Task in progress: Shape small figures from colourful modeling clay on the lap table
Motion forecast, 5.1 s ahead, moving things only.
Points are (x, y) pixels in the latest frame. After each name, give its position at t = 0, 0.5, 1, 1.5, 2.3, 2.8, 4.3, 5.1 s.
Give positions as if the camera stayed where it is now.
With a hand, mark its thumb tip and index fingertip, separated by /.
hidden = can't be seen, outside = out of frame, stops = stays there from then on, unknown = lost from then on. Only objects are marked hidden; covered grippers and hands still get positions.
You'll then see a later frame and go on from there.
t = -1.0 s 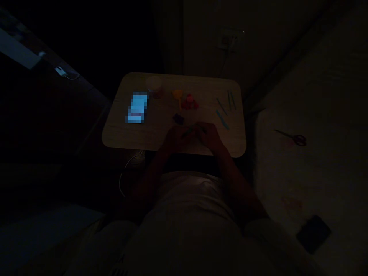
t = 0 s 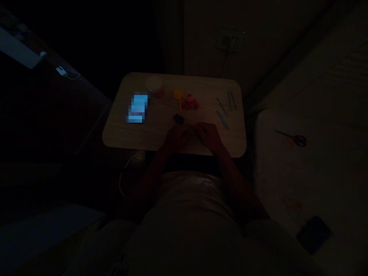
right hand: (193, 125)/(199, 136) (193, 128)/(191, 125) (196, 123)/(195, 126) (194, 123)/(196, 130) (195, 123)/(199, 133) (200, 120)/(200, 132) (195, 122)/(200, 134) (196, 122)/(200, 134)

